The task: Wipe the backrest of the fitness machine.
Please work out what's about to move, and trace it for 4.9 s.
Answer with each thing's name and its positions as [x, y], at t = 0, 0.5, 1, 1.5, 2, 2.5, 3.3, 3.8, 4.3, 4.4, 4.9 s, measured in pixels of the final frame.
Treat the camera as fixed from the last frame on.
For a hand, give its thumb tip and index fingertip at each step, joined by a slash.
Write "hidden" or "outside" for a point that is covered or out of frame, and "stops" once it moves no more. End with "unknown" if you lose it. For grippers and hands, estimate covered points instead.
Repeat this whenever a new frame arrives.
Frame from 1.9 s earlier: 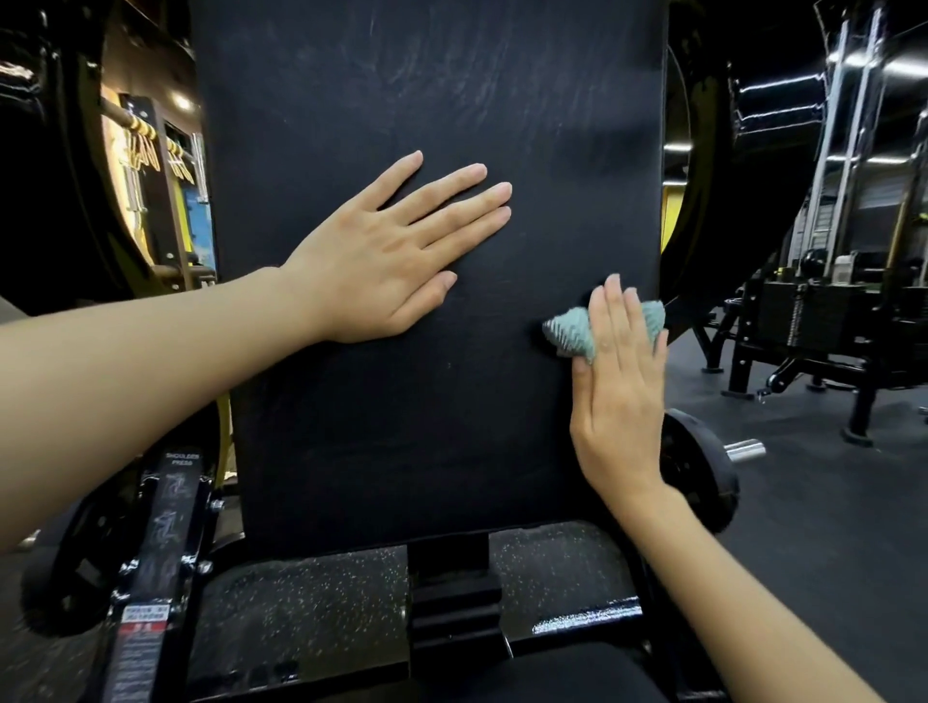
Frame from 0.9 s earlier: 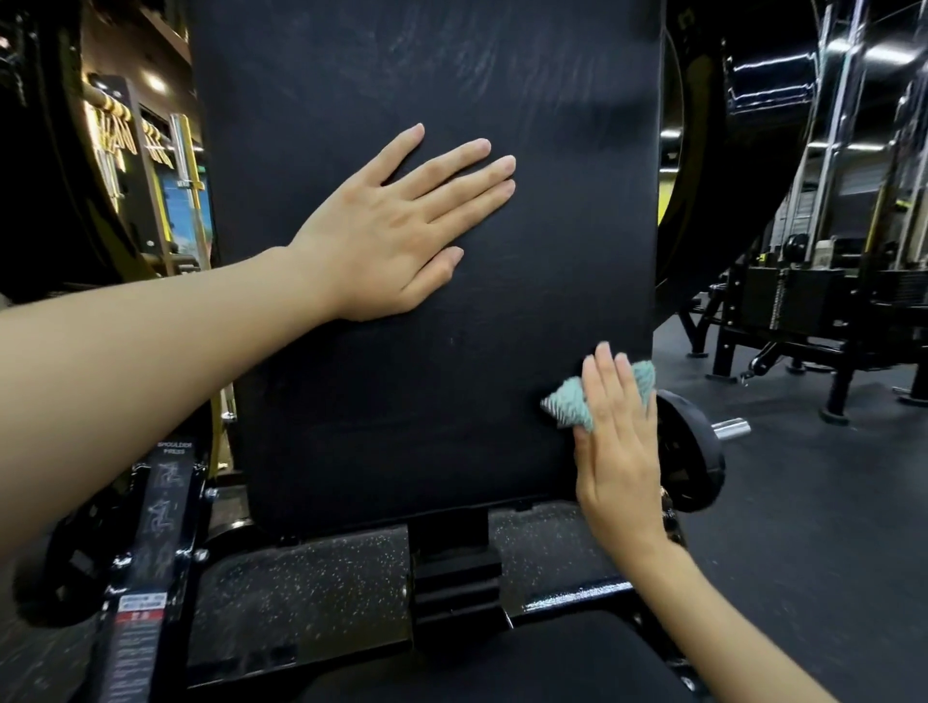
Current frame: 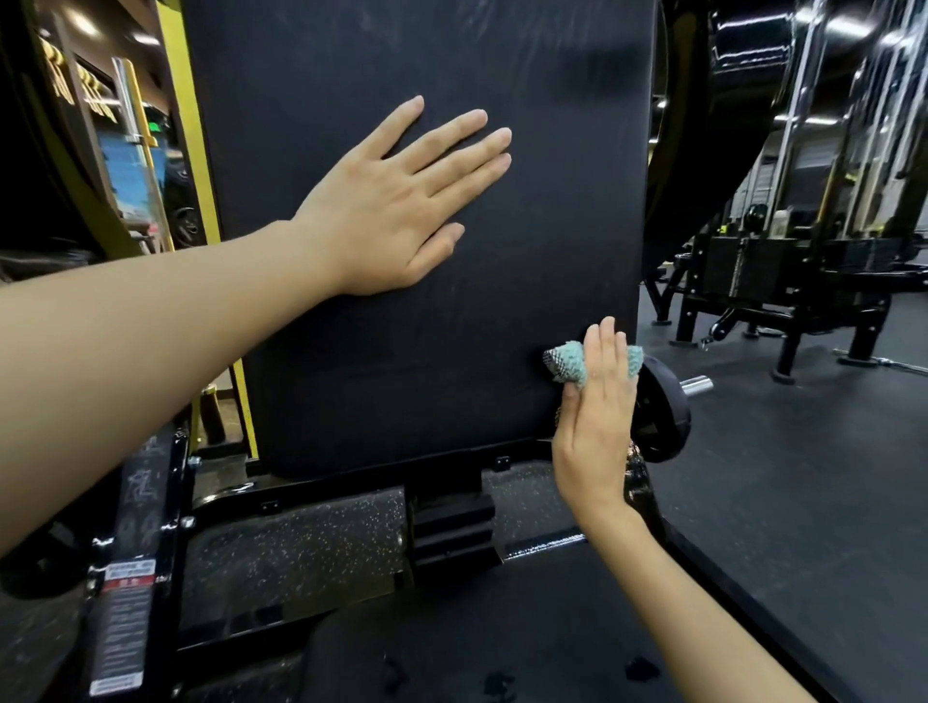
light teal cleaning cloth: [592, 362] [423, 378] [426, 377] [452, 377] [364, 397] [318, 415] [547, 375] [378, 415] [581, 355] [594, 350] [538, 394]
left hand: [460, 216]/[497, 143] [423, 264]/[475, 208] [406, 267]/[463, 222] [406, 267]/[463, 222] [404, 267]/[463, 222] [406, 267]/[465, 222] [408, 268]/[463, 220] [425, 279]/[478, 227] [465, 304]/[515, 249] [475, 311]/[527, 256] [506, 320]/[556, 267]
right hand: [578, 377]/[596, 327] [405, 396]/[421, 336] [426, 398]/[420, 332] [437, 395]/[443, 339] [360, 417]/[346, 354] [297, 431]/[271, 372] [531, 387]/[535, 336] [369, 430]/[337, 380] [578, 370]/[579, 318] [592, 367]/[596, 316] [533, 412]/[528, 357]

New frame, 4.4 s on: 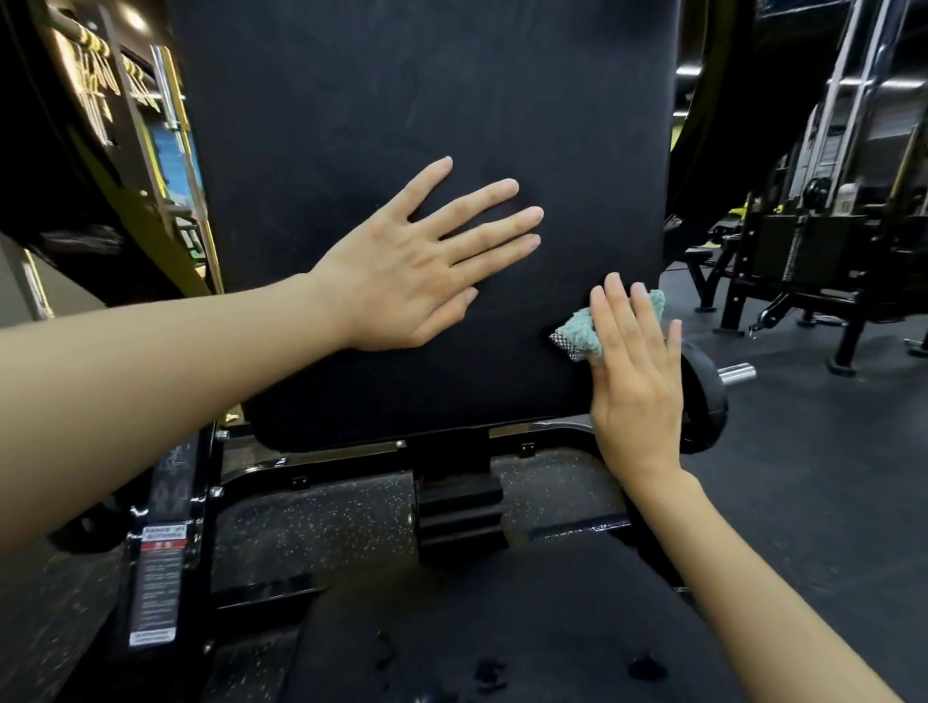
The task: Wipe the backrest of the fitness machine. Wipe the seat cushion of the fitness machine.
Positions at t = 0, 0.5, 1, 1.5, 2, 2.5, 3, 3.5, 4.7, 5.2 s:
light teal cleaning cloth: [608, 326] [544, 372] [606, 273] [581, 368] [553, 399] [526, 543] [514, 462] [460, 463] [358, 662] [398, 630]
left hand: [473, 280]/[530, 220] [507, 290]/[563, 232] [513, 295]/[566, 229] [514, 309]/[556, 244] [535, 403]/[573, 404] [492, 447]/[537, 441] [460, 405]/[497, 395] [437, 427]/[415, 373] [301, 619]/[327, 569] [308, 647]/[317, 594]
right hand: [605, 345]/[609, 288] [541, 392]/[533, 331] [602, 297]/[609, 233] [583, 403]/[575, 330] [567, 434]/[544, 356] [519, 515]/[537, 407] [531, 445]/[536, 429] [484, 433]/[482, 406] [372, 622]/[382, 577] [332, 660]/[338, 604]

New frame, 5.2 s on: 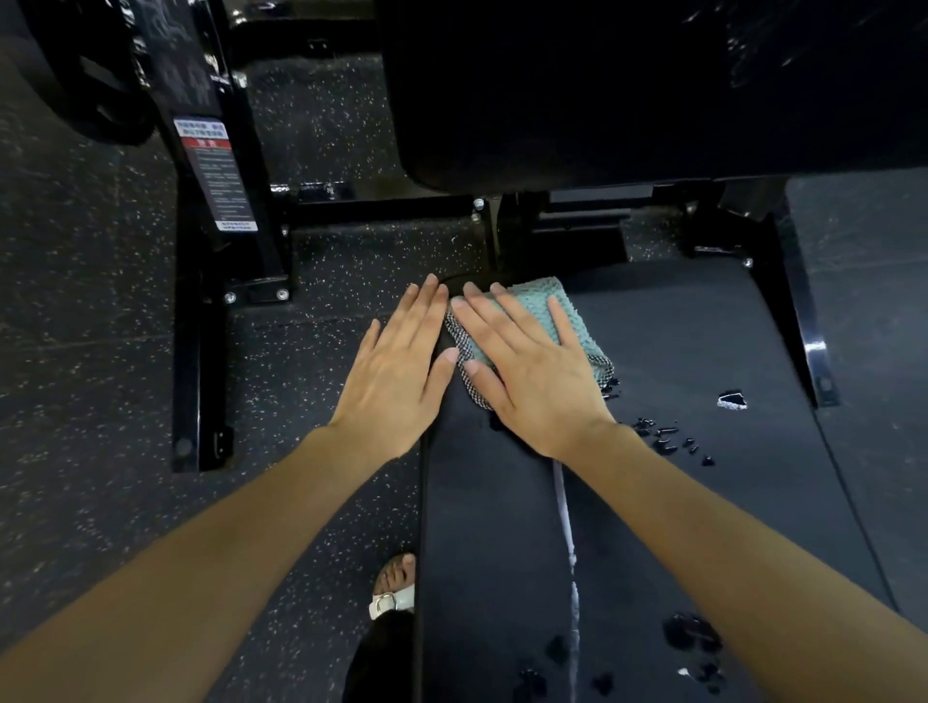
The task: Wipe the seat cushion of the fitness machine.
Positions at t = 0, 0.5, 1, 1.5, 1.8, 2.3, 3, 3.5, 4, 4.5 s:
light teal cleaning cloth: [528, 339] [566, 319] [532, 306] [521, 316] [498, 385] [505, 324] [558, 383] [709, 295] [594, 304] [721, 284]
left hand: [451, 346]/[440, 286] [450, 353]/[434, 284] [454, 366]/[433, 293] [438, 358]/[433, 293] [429, 360]/[436, 299] [436, 356]/[430, 291] [492, 365]/[492, 305] [516, 354]/[504, 294] stops
right hand: [473, 357]/[463, 301] [517, 296]/[524, 249] [505, 318]/[506, 266] [479, 326]/[478, 277] [454, 420]/[451, 361] [460, 312]/[458, 263] [524, 405]/[513, 354] [687, 296]/[685, 252] [560, 307]/[550, 266] [696, 271]/[698, 238]

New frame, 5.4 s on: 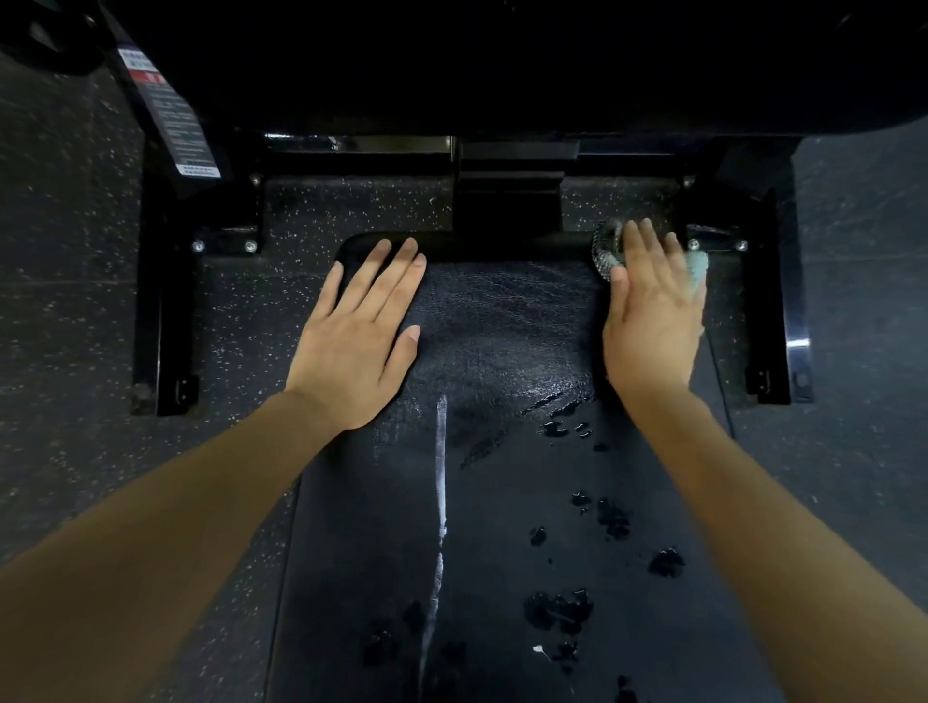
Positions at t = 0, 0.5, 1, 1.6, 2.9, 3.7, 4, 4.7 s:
light teal cleaning cloth: [650, 262] [622, 311] [651, 286] [646, 292] [569, 356] [602, 359] [428, 395] [433, 400]
left hand: [411, 321]/[413, 256] [411, 323]/[414, 257] [413, 325]/[416, 259] [419, 318]/[443, 260] [417, 317]/[449, 264] [417, 316]/[454, 266] stops
right hand: [626, 264]/[635, 223] [606, 326]/[607, 277] [636, 306]/[635, 259] [639, 311]/[632, 258] [544, 387]/[558, 319] [579, 388]/[597, 327] [408, 442]/[411, 360] [429, 461]/[429, 370]

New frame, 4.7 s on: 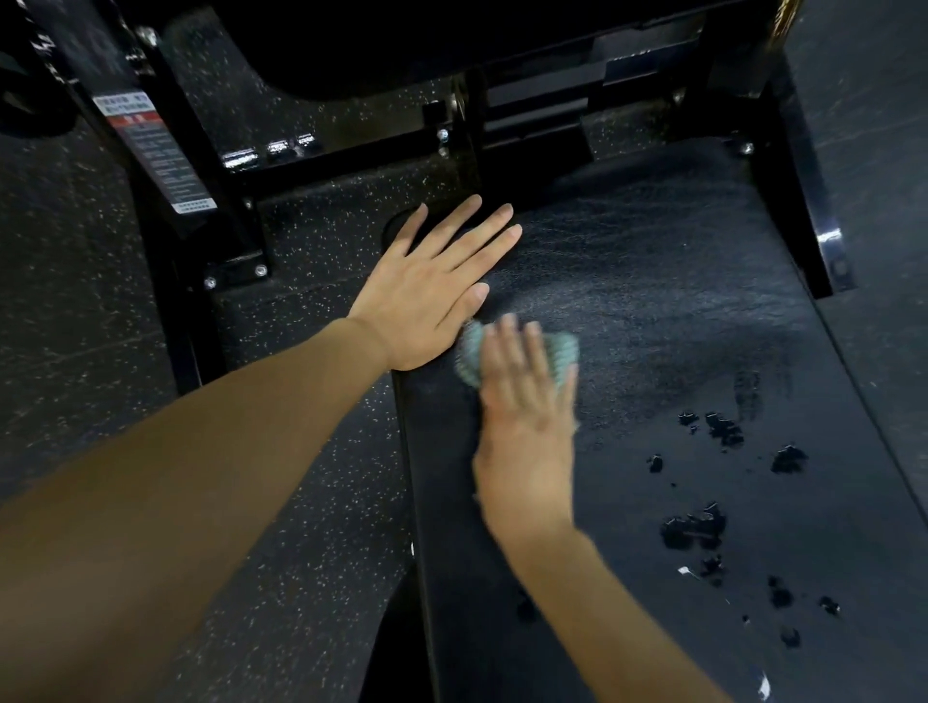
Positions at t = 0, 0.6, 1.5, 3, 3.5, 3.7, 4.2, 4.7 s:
light teal cleaning cloth: [518, 358] [611, 330] [584, 353] [644, 358] [640, 371] [571, 396] [786, 330] [643, 413]
left hand: [478, 281]/[506, 224] [480, 280]/[509, 225] [478, 281]/[508, 223] [485, 286]/[504, 225] [515, 312]/[513, 241] [530, 332]/[537, 263] [565, 353]/[573, 285] [564, 353]/[574, 284]
right hand: [531, 418]/[505, 330] [602, 378]/[603, 296] [577, 408]/[579, 315] [663, 413]/[643, 326] [639, 431]/[625, 337] [578, 451]/[547, 370] [793, 377]/[776, 299] [683, 471]/[630, 380]

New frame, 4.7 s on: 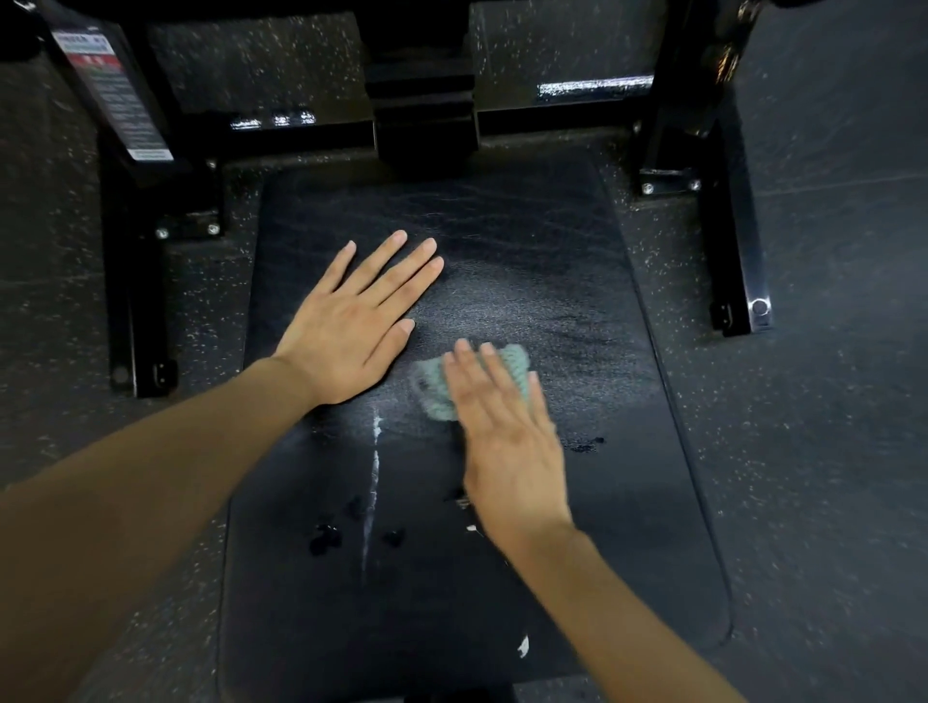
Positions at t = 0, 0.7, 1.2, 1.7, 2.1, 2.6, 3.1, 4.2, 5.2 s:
light teal cleaning cloth: [471, 383] [577, 257] [586, 295] [608, 310] [551, 370] [378, 414] [446, 412] [294, 450] [329, 455]
left hand: [407, 317]/[429, 257] [407, 315]/[428, 258] [408, 314]/[430, 255] [408, 317]/[430, 256] [396, 338]/[425, 278] [342, 361]/[393, 321] stops
right hand: [503, 444]/[459, 349] [582, 291]/[566, 214] [578, 357]/[567, 269] [620, 349]/[604, 274] [540, 417]/[542, 338] [375, 473]/[367, 380] [404, 460]/[443, 380] [255, 513]/[278, 414] [323, 512]/[328, 417]

